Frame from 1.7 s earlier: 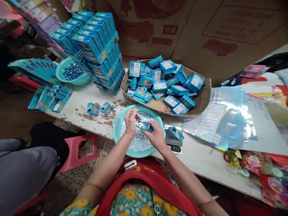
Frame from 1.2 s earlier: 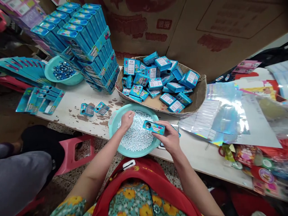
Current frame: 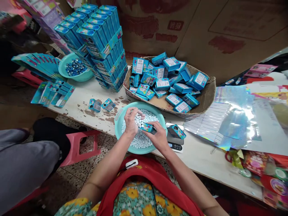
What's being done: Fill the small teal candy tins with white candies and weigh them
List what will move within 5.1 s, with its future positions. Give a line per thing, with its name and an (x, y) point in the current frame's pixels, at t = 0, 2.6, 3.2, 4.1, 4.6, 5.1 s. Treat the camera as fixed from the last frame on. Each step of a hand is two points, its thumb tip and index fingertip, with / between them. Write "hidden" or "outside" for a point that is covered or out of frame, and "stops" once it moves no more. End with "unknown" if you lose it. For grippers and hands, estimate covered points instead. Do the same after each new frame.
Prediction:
small teal candy tin: (147, 128) (147, 125) (143, 128) (212, 151) (204, 151) (204, 151)
small teal candy tin: (177, 131) (177, 131) (177, 131) (177, 131) (177, 130) (158, 125)
left hand: (137, 108)/(137, 110) (134, 126)/(134, 129) (135, 109)/(135, 116) (144, 119)/(143, 118) (145, 119)/(145, 119) (143, 109)/(150, 114)
right hand: (144, 129)/(146, 123) (139, 128)/(142, 122) (144, 131)/(145, 125) (216, 152)/(224, 155) (179, 135)/(189, 133) (157, 128)/(159, 122)

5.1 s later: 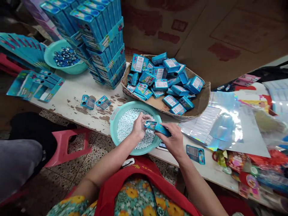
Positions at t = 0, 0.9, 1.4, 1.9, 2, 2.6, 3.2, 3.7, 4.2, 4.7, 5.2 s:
small teal candy tin: (157, 127) (168, 129) (176, 131) stops
small teal candy tin: (141, 89) (141, 89) (143, 86) (154, 112) (158, 133) (155, 146) (163, 139) (154, 132) (146, 131) (147, 129) (145, 127)
left hand: (142, 111)/(148, 116) (145, 119)/(144, 120) (148, 93)/(142, 85) (160, 122)/(157, 108) (155, 140)/(156, 126) (147, 126)/(148, 122) (137, 117)/(137, 119) (137, 114)/(137, 116) (142, 112)/(142, 116) (142, 110)/(142, 116) (140, 108)/(142, 116)
right hand: (155, 131)/(158, 125) (170, 135)/(174, 129) (175, 135)/(182, 132) (170, 139)/(170, 127) (165, 133)/(161, 125) (152, 150)/(157, 132) (180, 134)/(162, 124) (154, 132)/(156, 126) (144, 133)/(146, 128) (142, 132)/(146, 125) (141, 130)/(145, 123)

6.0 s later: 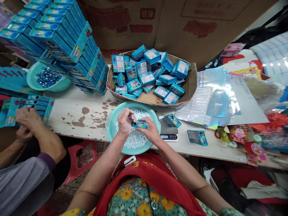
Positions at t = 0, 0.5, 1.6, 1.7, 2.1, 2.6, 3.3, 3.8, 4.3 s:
small teal candy tin: (173, 121) (173, 121) (173, 121) (173, 121) (173, 121) (173, 121) (173, 121) (167, 109) (95, 113)
small teal candy tin: (140, 124) (150, 127) (142, 128) (142, 128) (142, 126) (139, 127) (170, 150) (183, 132) (172, 121)
left hand: (126, 109)/(132, 113) (141, 125)/(140, 124) (127, 110)/(130, 116) (129, 110)/(131, 115) (128, 109)/(130, 116) (128, 109)/(130, 115) (149, 115)/(149, 113) (166, 114)/(167, 106) (97, 114)/(90, 115)
right hand: (137, 128)/(140, 122) (148, 130)/(152, 123) (138, 131)/(140, 124) (139, 131)/(141, 124) (138, 131)/(140, 124) (137, 130)/(139, 123) (168, 155)/(171, 146) (181, 134)/(185, 131) (182, 128)/(184, 124)

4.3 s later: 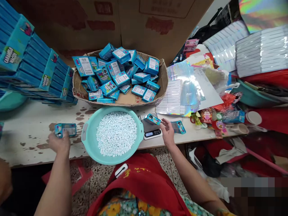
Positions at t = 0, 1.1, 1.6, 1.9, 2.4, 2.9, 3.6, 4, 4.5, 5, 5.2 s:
small teal candy tin: (153, 119) (154, 119) (127, 132) (128, 131) (126, 126) (135, 125) (154, 120) stops
small teal candy tin: (108, 88) (108, 88) (108, 88) (108, 88) (108, 88) (108, 88) (111, 87) (130, 125) (130, 145) (134, 132) (126, 135)
left hand: (70, 130)/(60, 134) (114, 124)/(114, 130) (107, 118)/(114, 124) (110, 116)/(117, 122) (112, 113)/(116, 115) (106, 115)/(109, 118) (112, 95)/(106, 83) (132, 140)/(124, 119) (115, 128)/(107, 128) (115, 126)/(115, 129) (106, 128)/(108, 129)
right hand: (161, 125)/(163, 119) (151, 122)/(155, 115) (124, 138)/(126, 129) (124, 136)/(126, 127) (124, 132)/(126, 122) (133, 129)/(135, 121) (163, 127)/(172, 119) (135, 138)/(138, 113) (127, 155)/(129, 142) (133, 136)/(135, 128) (124, 140)/(125, 133)

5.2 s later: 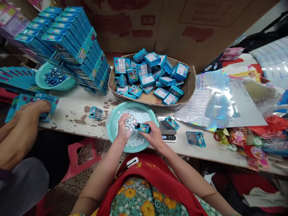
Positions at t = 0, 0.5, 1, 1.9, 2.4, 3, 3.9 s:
small teal candy tin: (143, 128) (138, 126) (138, 125) (142, 122) (149, 125) (138, 126) (137, 123)
left hand: (129, 115)/(130, 118) (128, 110)/(128, 114) (128, 108)/(129, 113) (137, 108)/(139, 111) (148, 121)/(147, 119) (127, 113)/(129, 116) (126, 107)/(126, 112)
right hand: (141, 131)/(142, 125) (134, 131)/(136, 124) (135, 127)/(137, 121) (139, 126)/(140, 120) (147, 130)/(151, 122) (136, 129)/(138, 123) (133, 127)/(136, 121)

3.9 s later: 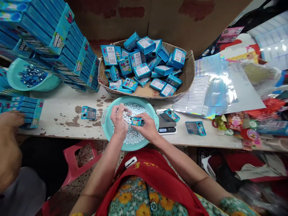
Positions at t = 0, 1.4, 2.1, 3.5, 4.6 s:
small teal candy tin: (171, 115) (171, 115) (91, 103) (84, 112) (84, 112)
small teal candy tin: (136, 121) (171, 142) (171, 116) (161, 116) (172, 115)
left hand: (122, 105)/(122, 110) (142, 116)/(142, 114) (94, 106)/(77, 99) (129, 105)/(129, 113) (131, 92)/(130, 84)
right hand: (132, 126)/(134, 119) (171, 148)/(173, 139) (170, 119)/(174, 113) (161, 121)/(164, 113) (174, 117)/(177, 113)

